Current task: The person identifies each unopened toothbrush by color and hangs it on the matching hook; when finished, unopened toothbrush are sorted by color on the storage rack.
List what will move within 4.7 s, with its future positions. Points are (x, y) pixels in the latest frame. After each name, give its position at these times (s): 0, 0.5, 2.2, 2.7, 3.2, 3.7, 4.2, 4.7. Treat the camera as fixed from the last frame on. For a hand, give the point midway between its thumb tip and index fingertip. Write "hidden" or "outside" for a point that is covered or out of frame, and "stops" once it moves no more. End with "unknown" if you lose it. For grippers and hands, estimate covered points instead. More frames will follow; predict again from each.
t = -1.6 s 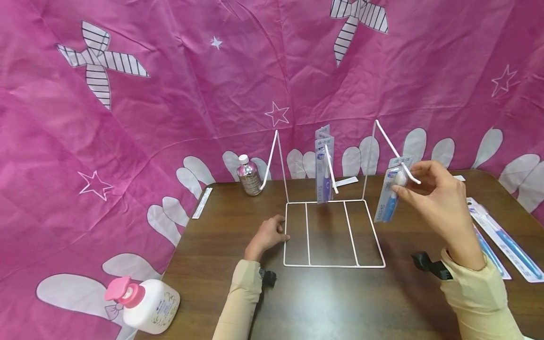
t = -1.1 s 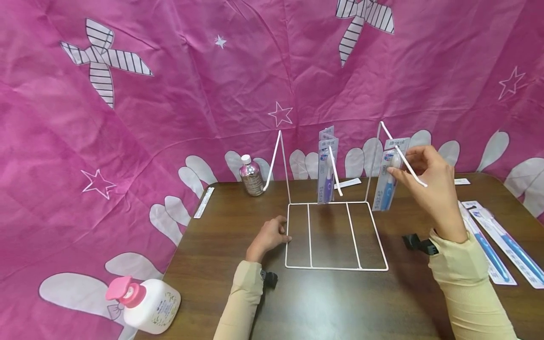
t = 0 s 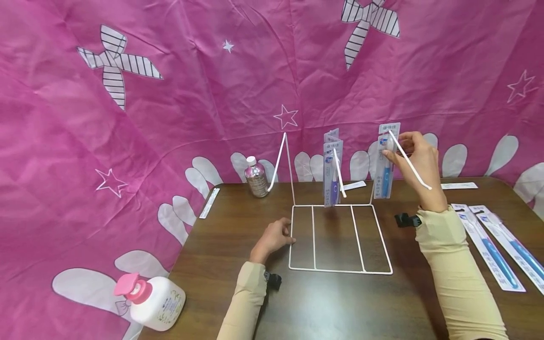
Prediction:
packaged blue toothbrush: (486, 246) (486, 246) (477, 238) (475, 236) (484, 235) (482, 225) (472, 206) (472, 191)
right hand: (390, 145) (390, 154) (475, 219) (477, 220) (484, 221) (481, 199) (476, 185) (484, 176)

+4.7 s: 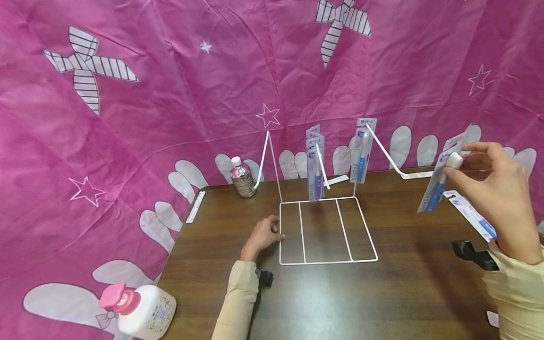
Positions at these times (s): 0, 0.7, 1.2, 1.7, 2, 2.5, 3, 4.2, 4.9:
packaged blue toothbrush: (440, 175) (421, 204) (402, 208) (399, 207) (393, 199) (383, 183) (373, 169) (364, 158) (365, 157)
right hand: (451, 162) (431, 194) (410, 196) (404, 191) (399, 186) (390, 172) (379, 158) (368, 149) (413, 174)

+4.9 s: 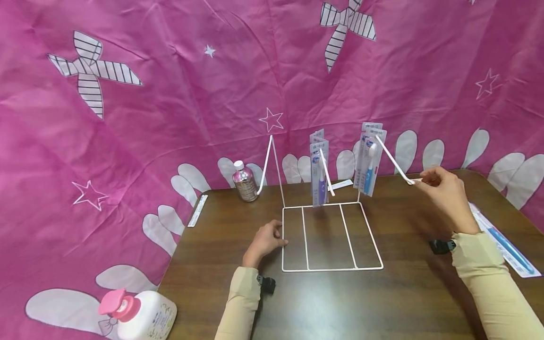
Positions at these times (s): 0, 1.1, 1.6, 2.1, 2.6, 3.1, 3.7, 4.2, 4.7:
packaged blue toothbrush: (501, 240) (486, 230) (486, 227) (485, 223) (477, 211) (455, 203) (444, 207) (422, 224) (407, 231)
right hand: (418, 180) (478, 209) unknown

